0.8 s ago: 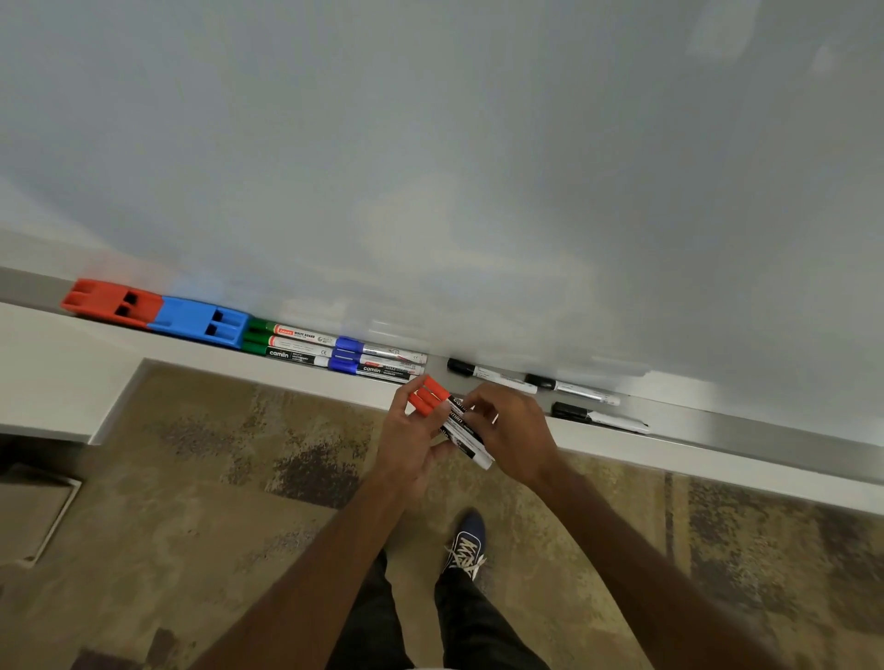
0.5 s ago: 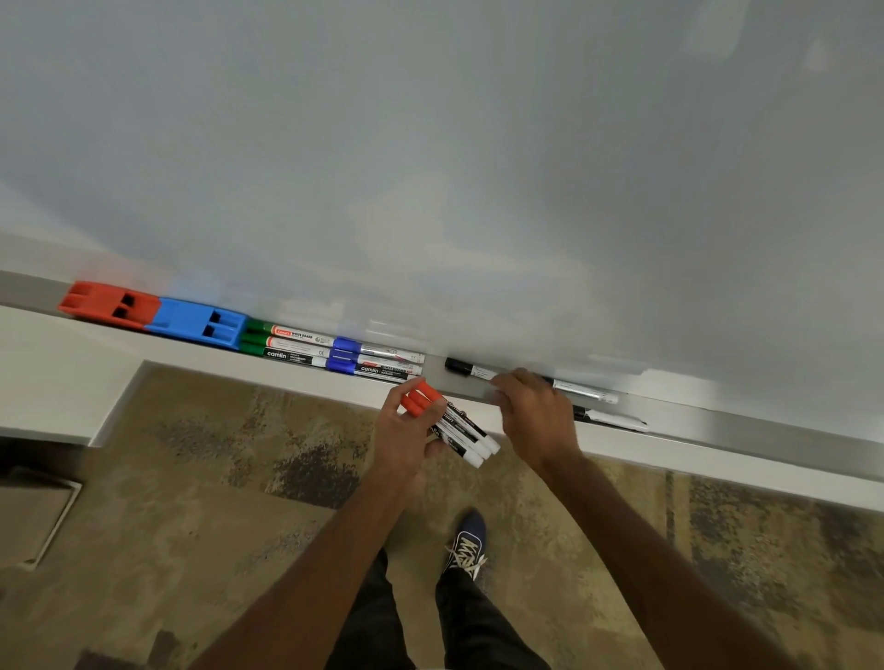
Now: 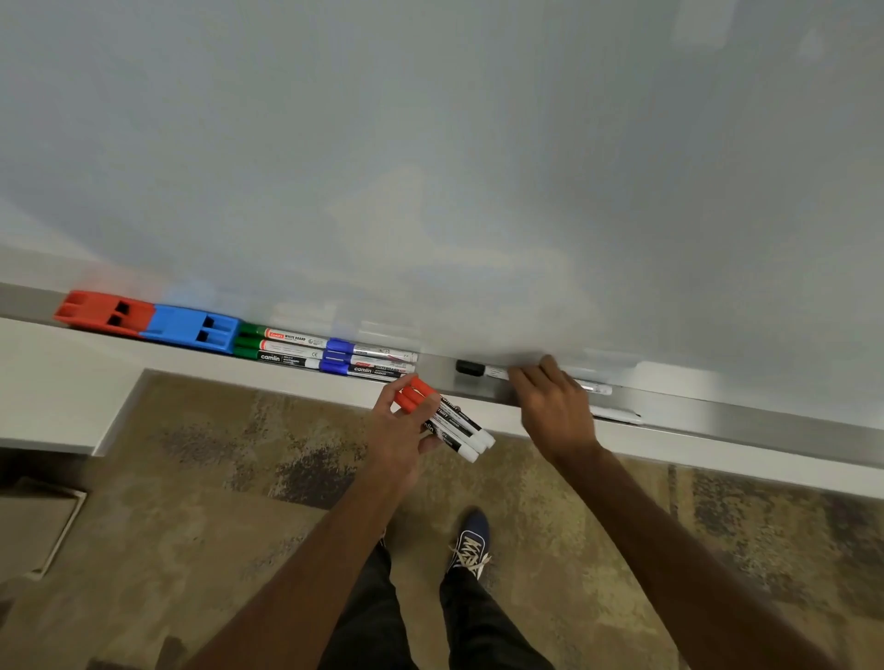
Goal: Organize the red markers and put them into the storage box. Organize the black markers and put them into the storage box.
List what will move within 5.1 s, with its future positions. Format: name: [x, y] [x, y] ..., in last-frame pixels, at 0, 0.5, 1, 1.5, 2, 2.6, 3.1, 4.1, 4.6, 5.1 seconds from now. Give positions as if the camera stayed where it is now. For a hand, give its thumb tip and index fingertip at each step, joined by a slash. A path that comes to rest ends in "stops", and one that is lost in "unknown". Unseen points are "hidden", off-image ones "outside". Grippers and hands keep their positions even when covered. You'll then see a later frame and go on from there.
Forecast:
bunch of red markers: [445, 419] [469, 420] [468, 406] [474, 382] [461, 376] stops
black-capped marker: [500, 373] [563, 383] [574, 383] stops
black-capped marker: [575, 384] [592, 397] [597, 398] [597, 398] [597, 398] [597, 398] [597, 398] [602, 400] [600, 394] [558, 397]
black-capped marker: [598, 412] [598, 412] [598, 412] [598, 412] [598, 412] [598, 412] [598, 412] [602, 411] [597, 405] [556, 408]
left hand: [437, 401]/[419, 376] [464, 402]/[448, 377] [460, 385]/[430, 365] [420, 379]/[401, 364] [479, 435]/[461, 371] [475, 436]/[458, 369] [516, 431]/[511, 385] [562, 408]/[549, 385] [560, 390]/[549, 381] [557, 388]/[540, 379]
right hand: [544, 397]/[523, 386] [647, 429]/[623, 396] [508, 417]/[505, 411] [510, 386]/[511, 375] [491, 367]/[497, 369] [521, 385]/[518, 382] [645, 416]/[651, 396] [634, 429]/[640, 411] [631, 421]/[630, 401] [605, 412]/[601, 399]

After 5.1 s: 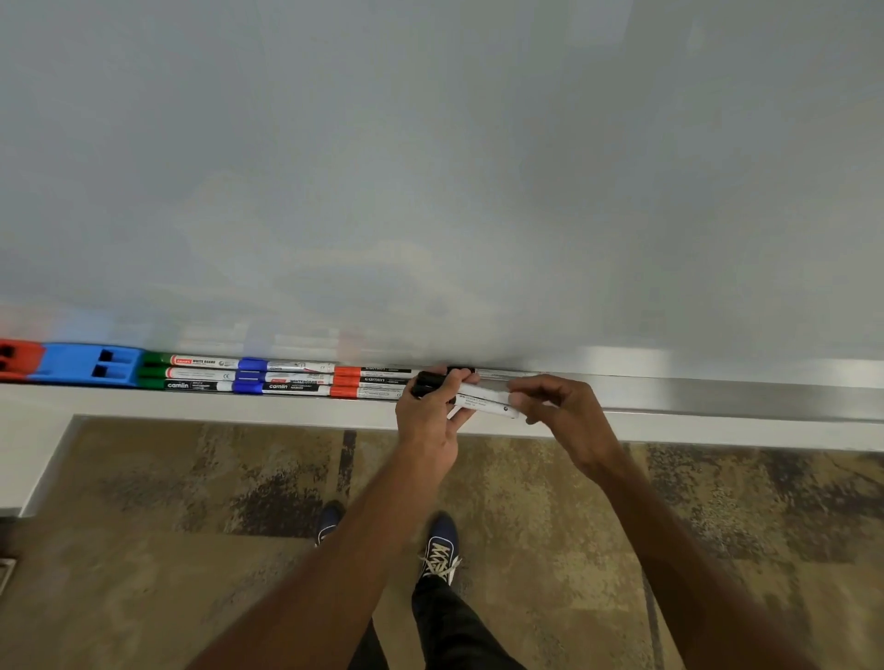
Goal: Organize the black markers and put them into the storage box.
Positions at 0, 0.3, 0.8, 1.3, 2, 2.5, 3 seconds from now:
black-capped marker: [493, 373] [490, 375] [477, 382] [468, 385] [485, 375] [475, 374] [470, 372]
black-capped marker: [470, 390] [454, 402] [455, 407] [462, 399] [485, 387] [476, 384] [470, 384]
black-capped marker: [467, 401] [450, 413] [450, 417] [461, 410] [484, 396] [476, 395] [471, 396]
left hand: [466, 380]/[453, 373] [451, 391]/[430, 373] [448, 392]/[428, 371] [455, 386]/[436, 363] [487, 430]/[468, 370] [470, 440]/[460, 373] [462, 442]/[454, 374]
right hand: [511, 398]/[508, 386] [539, 399]/[522, 382] [508, 388]/[502, 383] [498, 398]/[491, 396] [510, 385]/[507, 378] [494, 371]/[502, 371] [487, 372]/[502, 379]

